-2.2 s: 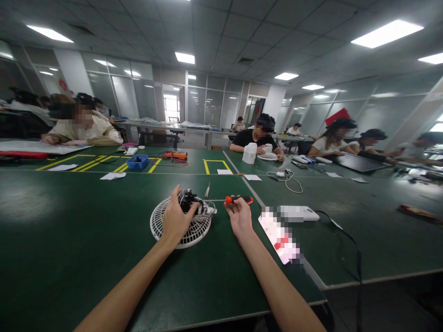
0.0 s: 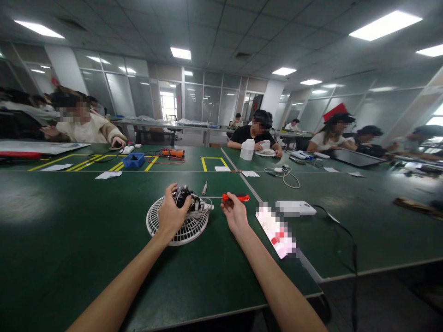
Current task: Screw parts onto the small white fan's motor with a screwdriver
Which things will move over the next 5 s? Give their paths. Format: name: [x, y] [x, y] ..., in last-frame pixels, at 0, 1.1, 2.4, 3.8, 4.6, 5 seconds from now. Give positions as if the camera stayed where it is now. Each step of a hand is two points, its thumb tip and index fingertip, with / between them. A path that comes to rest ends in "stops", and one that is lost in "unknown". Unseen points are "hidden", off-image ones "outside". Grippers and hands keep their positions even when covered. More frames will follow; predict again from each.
right hand: [226, 192]/[230, 196] [224, 193]/[233, 193] [229, 188]/[235, 191] [224, 194]/[233, 193] [239, 185]/[233, 192] [231, 187]/[235, 192]

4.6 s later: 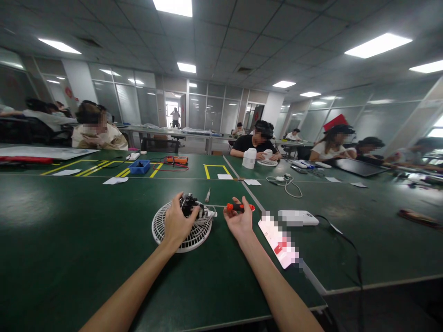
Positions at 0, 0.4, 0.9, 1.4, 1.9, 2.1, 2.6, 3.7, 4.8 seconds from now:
right hand: [241, 194]/[236, 200] [234, 195]/[238, 201] [234, 196]/[239, 202] [235, 198]/[239, 203] [235, 197]/[239, 203] [235, 198]/[240, 201] [236, 197]/[239, 200] [234, 197]/[238, 202] [232, 199]/[238, 202]

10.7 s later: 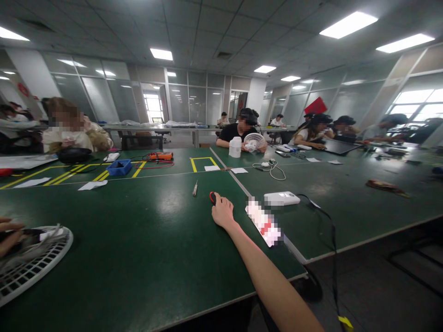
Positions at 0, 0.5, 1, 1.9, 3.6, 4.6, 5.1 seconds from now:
small white fan with motor: hidden hidden [23, 251] [23, 251] hidden [169, 211] [169, 211]
orange and black screwdriver: [213, 198] [213, 199] [212, 199] [212, 198] [202, 203] stops
right hand: [215, 206]/[215, 195] [215, 207]/[215, 194] [215, 207]/[215, 194] [214, 207]/[214, 195] [187, 223]/[187, 212] [210, 210]/[207, 192] [208, 207]/[206, 193]

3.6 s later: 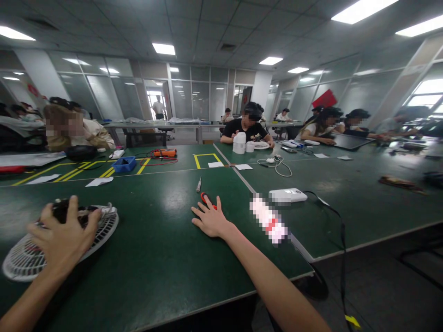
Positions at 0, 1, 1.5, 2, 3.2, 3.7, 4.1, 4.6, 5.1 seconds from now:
orange and black screwdriver: [206, 200] [209, 200] [207, 198] [207, 198] [207, 198] [207, 198] [209, 200] [216, 193] [221, 190]
right hand: [191, 219]/[191, 209] [214, 207]/[211, 189] [212, 204]/[210, 190] [209, 200]/[199, 198] [192, 218]/[185, 210] [213, 198]/[209, 190] [208, 209]/[209, 200] [215, 189]/[220, 184] [218, 187]/[227, 187]

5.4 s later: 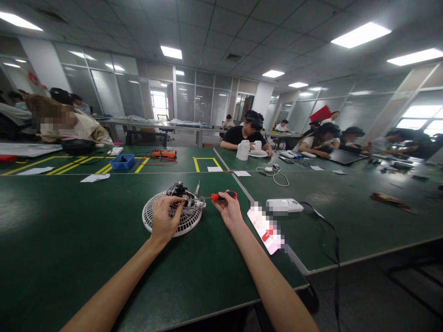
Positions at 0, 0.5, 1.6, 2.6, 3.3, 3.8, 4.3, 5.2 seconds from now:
left hand: [182, 203]/[180, 200] [182, 204]/[180, 198] [181, 203]/[180, 199] [181, 202]/[175, 188] [181, 202]/[172, 187] [181, 203]/[174, 188] stops

